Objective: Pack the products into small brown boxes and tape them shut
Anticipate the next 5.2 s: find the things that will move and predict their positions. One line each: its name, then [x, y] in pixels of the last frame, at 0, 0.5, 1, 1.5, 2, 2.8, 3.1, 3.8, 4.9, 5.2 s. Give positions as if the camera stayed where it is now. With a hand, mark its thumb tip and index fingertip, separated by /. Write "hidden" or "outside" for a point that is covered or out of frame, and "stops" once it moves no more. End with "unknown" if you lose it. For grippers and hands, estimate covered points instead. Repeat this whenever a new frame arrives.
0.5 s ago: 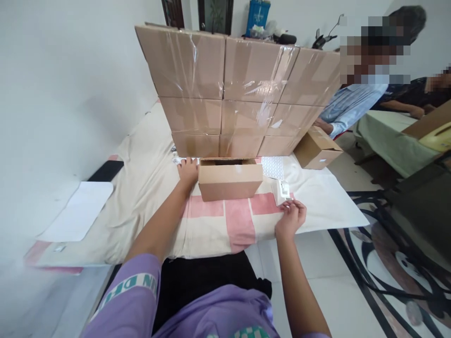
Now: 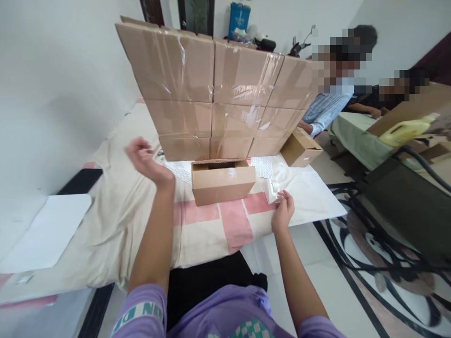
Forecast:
left hand: [135, 153]/[144, 141] [283, 206]/[294, 191] [281, 204]/[282, 179] [283, 201]/[283, 179] [285, 201]/[284, 179] [282, 199]/[281, 178] stops

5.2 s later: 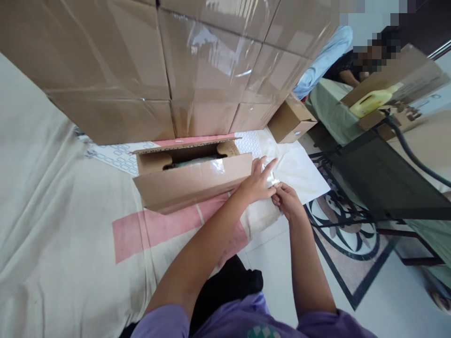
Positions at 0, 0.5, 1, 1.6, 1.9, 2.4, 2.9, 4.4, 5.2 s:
left hand: [274, 185]/[275, 159] [273, 179]/[270, 157] [274, 180]/[268, 157] [274, 182]/[270, 158] [275, 183]/[271, 161] [276, 183]/[268, 160] [277, 182]/[267, 156] stops

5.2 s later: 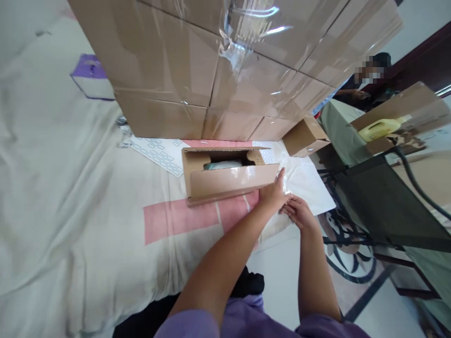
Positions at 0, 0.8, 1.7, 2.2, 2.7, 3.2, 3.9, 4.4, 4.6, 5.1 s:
small brown cardboard box with product: [228, 176] [228, 176] [228, 176] [228, 176] [228, 176] [228, 176] [224, 171] [224, 172] [231, 161] [228, 161]
strip of clear tape: hidden hidden [277, 171] [222, 132] [212, 113] [225, 91] [193, 89] [192, 84] [197, 98] [215, 135]
left hand: [290, 193]/[282, 169] [288, 196]/[279, 168] [313, 184]/[327, 169] [210, 120]/[197, 97] [211, 109]/[210, 113] [217, 105]/[212, 109] [178, 83]/[176, 91] [179, 82]/[173, 91] [187, 96]/[181, 102] [214, 118]/[206, 126]
right hand: [284, 201]/[284, 201] [285, 204]/[285, 205] [283, 170]/[276, 169] [233, 141]/[212, 131] [224, 121]/[208, 95] [246, 137]/[270, 30] [202, 183]/[193, 150] [193, 196]/[174, 149] [195, 173]/[187, 129] [219, 155]/[211, 127]

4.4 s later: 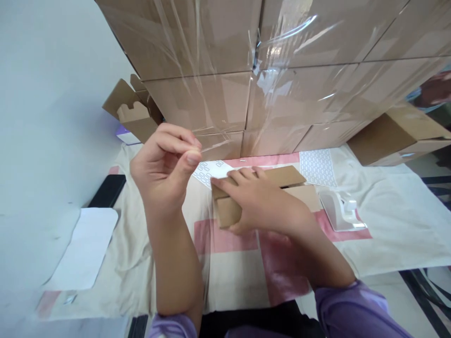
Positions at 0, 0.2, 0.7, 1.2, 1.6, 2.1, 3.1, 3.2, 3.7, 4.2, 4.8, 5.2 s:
small brown cardboard box with product: [262, 197] [269, 186] [266, 187] [264, 187] [267, 187] [264, 186] [267, 191] [266, 190] [269, 187] [269, 186] [268, 187] [266, 187]
strip of clear tape: [215, 147] [221, 155] [245, 176] [261, 176] [264, 171] [281, 176] [277, 179] [278, 177] [261, 175] [260, 174] [260, 180] [257, 174]
left hand: [204, 151]/[201, 157] [212, 156]/[208, 162] [241, 162]/[235, 168] [265, 164]/[259, 170] [265, 168]/[266, 174] [285, 167]/[283, 172] [277, 171]/[271, 172] [275, 170]/[271, 172] [262, 171]/[258, 161] [261, 179]/[265, 148] [259, 181]/[269, 165] [256, 171]/[255, 164]
right hand: [230, 224]/[214, 179] [232, 200]/[225, 158] [254, 184]/[246, 154] [268, 161]/[262, 157] [269, 161]/[264, 155] [270, 163]/[261, 155] [276, 176]/[264, 161] [276, 176]/[264, 160] [276, 176]/[264, 159] [274, 175]/[262, 157] stops

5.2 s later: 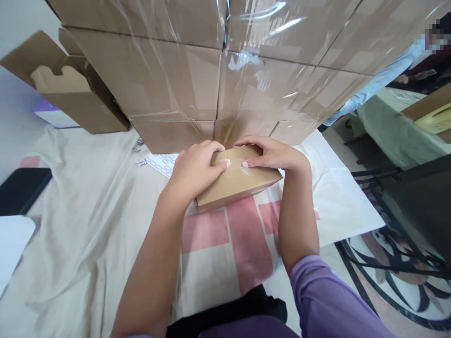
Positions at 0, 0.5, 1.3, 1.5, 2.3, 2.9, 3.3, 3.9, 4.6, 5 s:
small brown cardboard box with product: [236, 178] [232, 182] [278, 175] stops
sheet of blue-bordered labels: [162, 164] [162, 164] [182, 169] [177, 165] [82, 105] [7, 91] [25, 123] [130, 149] [159, 196] [163, 177]
strip of clear tape: [228, 166] [239, 196] [239, 196] [239, 196] [239, 196] hidden hidden hidden hidden hidden
left hand: [227, 163]/[226, 157] [221, 159]/[221, 163] [202, 176]/[190, 150] [207, 172]/[185, 151] [105, 112]/[113, 119] outside/[59, 115] [97, 143]/[99, 149] [112, 130]/[127, 136] [136, 150]/[145, 151] unknown
right hand: [243, 168]/[234, 148] [270, 152]/[280, 150] [264, 150]/[266, 148] [263, 149]/[267, 148] unknown

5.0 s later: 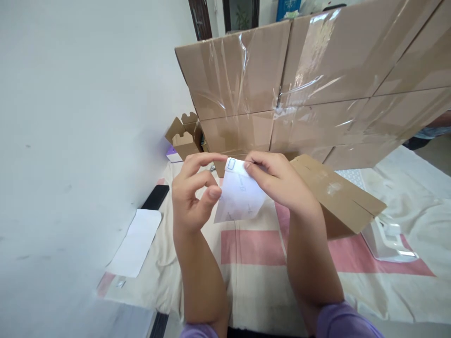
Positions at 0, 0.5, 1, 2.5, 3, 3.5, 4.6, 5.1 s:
small brown cardboard box with product: [334, 197] [334, 197] [334, 197] [303, 188] [361, 167] [414, 149] hidden hidden
sheet of blue-bordered labels: [240, 192] [241, 194] [215, 249] [215, 249] [215, 249] [221, 238] [241, 207] [241, 207]
small blue-bordered sticker: [231, 164] [259, 153] [288, 141] hidden hidden hidden hidden hidden
empty brown box with open flaps: [185, 136] [185, 136] [185, 136] [185, 136] [185, 136] [185, 136] [181, 139] [129, 197]
left hand: [218, 183]/[216, 201] [195, 154]/[226, 182] [221, 150]/[233, 152] [326, 220]/[326, 214] [293, 206]/[304, 190] [220, 255]/[219, 232] [168, 149]/[169, 155] unknown
right hand: [247, 165]/[252, 178] [241, 179]/[230, 178] [284, 146]/[277, 160] [287, 221]/[350, 207] unknown

